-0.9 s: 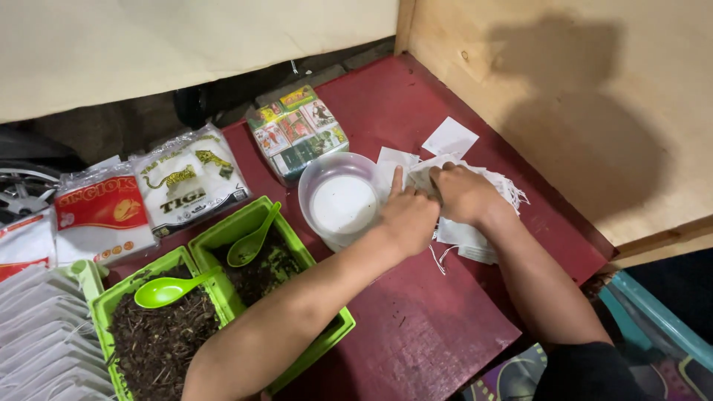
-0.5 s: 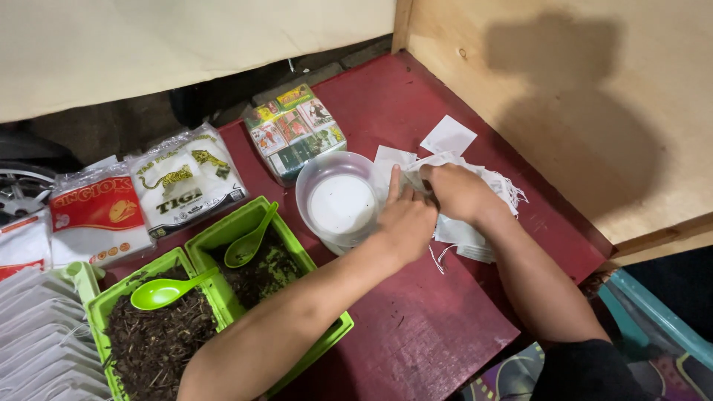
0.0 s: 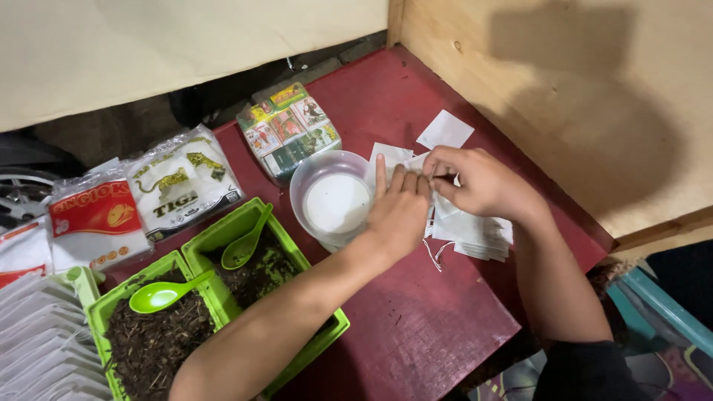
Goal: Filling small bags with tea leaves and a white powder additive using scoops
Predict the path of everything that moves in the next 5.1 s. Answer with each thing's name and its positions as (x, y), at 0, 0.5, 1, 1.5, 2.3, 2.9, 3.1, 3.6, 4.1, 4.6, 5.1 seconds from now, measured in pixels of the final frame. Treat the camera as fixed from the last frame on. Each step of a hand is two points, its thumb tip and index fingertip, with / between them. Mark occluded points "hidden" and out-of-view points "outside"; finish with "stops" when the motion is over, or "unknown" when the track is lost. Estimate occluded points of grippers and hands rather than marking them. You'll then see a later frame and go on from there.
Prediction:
small white empty tea bag: (423, 169) (336, 235) (214, 322) (199, 322) (186, 321) (185, 319) (193, 320) (189, 327) (192, 327) (189, 343) (199, 352)
left hand: (418, 205)/(421, 178) (335, 246)/(302, 171) (207, 317)/(179, 269) (185, 334)/(142, 301) (175, 328)/(176, 321) (177, 330)/(183, 314) (175, 333)/(182, 315) (186, 332)/(187, 321) (187, 331)/(191, 323) (198, 335)/(201, 328) (200, 333)/(201, 341)
right hand: (438, 184)/(429, 174) (343, 239)/(333, 214) (213, 312)/(196, 296) (204, 299)/(180, 292) (201, 305)/(206, 298) (203, 308)/(206, 304) (199, 311)/(211, 308) (194, 311)/(200, 315) (203, 311)/(185, 306) (192, 338)/(170, 334) (195, 335)/(178, 344)

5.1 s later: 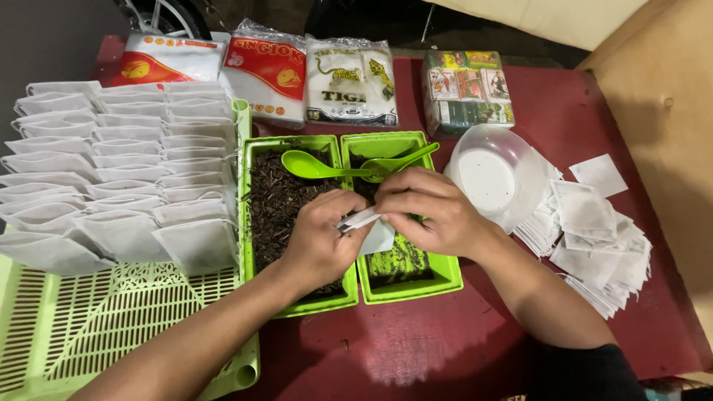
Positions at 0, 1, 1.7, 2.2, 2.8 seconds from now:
small white empty tea bag: (371, 228) (368, 232) (372, 191) (365, 210) (371, 207)
left hand: (371, 214)/(367, 221) (364, 211)/(362, 215) (387, 225)/(353, 160) (354, 222)/(351, 156) (382, 232)/(353, 161)
right hand: (384, 211)/(371, 210) (382, 212)/(380, 212) (394, 187)/(401, 196) (378, 250)/(366, 225) (382, 212)/(377, 211)

